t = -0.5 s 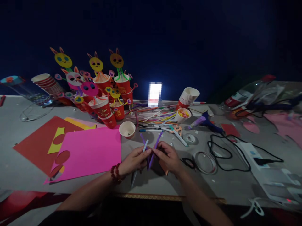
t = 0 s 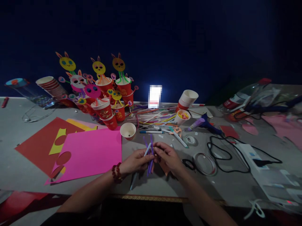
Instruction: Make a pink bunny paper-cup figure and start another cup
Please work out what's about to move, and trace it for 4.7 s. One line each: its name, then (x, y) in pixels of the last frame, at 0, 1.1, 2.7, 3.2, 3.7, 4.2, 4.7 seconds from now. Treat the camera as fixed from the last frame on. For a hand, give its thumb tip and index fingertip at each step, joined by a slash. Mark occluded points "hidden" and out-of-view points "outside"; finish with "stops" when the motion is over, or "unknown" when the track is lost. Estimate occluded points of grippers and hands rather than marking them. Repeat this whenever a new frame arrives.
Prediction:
bunch of purple and pale blue straws: (149, 156) (151, 159) (147, 160) (146, 161) (146, 162) (147, 163) (148, 164)
right hand: (154, 148)/(151, 147) (154, 143)/(149, 147) (153, 144)/(146, 145) (149, 147)/(142, 141) (149, 147)/(146, 138) (150, 146)/(144, 143) (150, 148)/(145, 147)

